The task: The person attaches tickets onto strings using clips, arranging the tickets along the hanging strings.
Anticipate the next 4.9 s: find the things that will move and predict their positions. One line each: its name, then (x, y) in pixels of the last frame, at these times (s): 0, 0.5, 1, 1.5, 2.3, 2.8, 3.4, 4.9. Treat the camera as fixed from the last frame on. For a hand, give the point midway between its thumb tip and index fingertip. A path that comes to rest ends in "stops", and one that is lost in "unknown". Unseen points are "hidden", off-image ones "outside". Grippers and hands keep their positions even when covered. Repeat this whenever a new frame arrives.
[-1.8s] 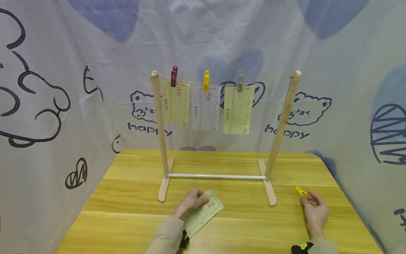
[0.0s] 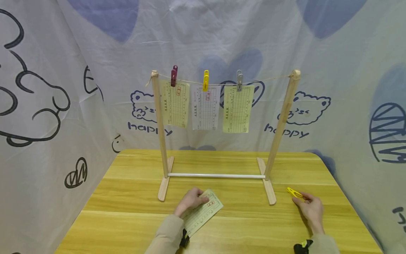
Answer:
pale yellow paper ticket: (202, 213) (201, 213) (201, 213) (202, 212) (206, 207) (207, 202) (215, 193) (241, 171)
yellow plastic clip: (295, 193) (295, 192) (297, 191) (294, 191) (292, 179) (291, 171) (288, 165) (288, 134)
left hand: (207, 197) (207, 197) (206, 197) (207, 197) (205, 188) (208, 180) (212, 174) (232, 154)
right hand: (291, 193) (292, 191) (293, 190) (293, 184) (291, 172) (291, 167) (288, 161) (286, 131)

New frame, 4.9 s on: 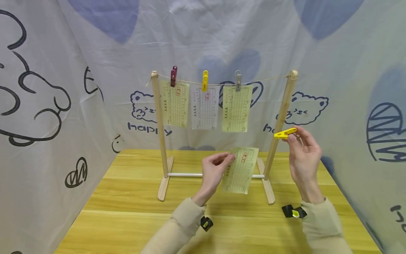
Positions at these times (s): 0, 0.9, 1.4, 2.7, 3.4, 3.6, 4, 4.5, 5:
pale yellow paper ticket: (240, 170) (252, 151) (256, 142) (267, 115) stops
yellow plastic clip: (285, 133) (282, 112) (281, 100) (279, 71) (276, 70) (275, 72) (274, 76) stops
left hand: (231, 153) (239, 136) (242, 126) (252, 100) (252, 96) stops
right hand: (284, 130) (280, 110) (278, 99) (274, 68) (271, 64) (270, 65) (268, 68) (267, 72) (266, 72)

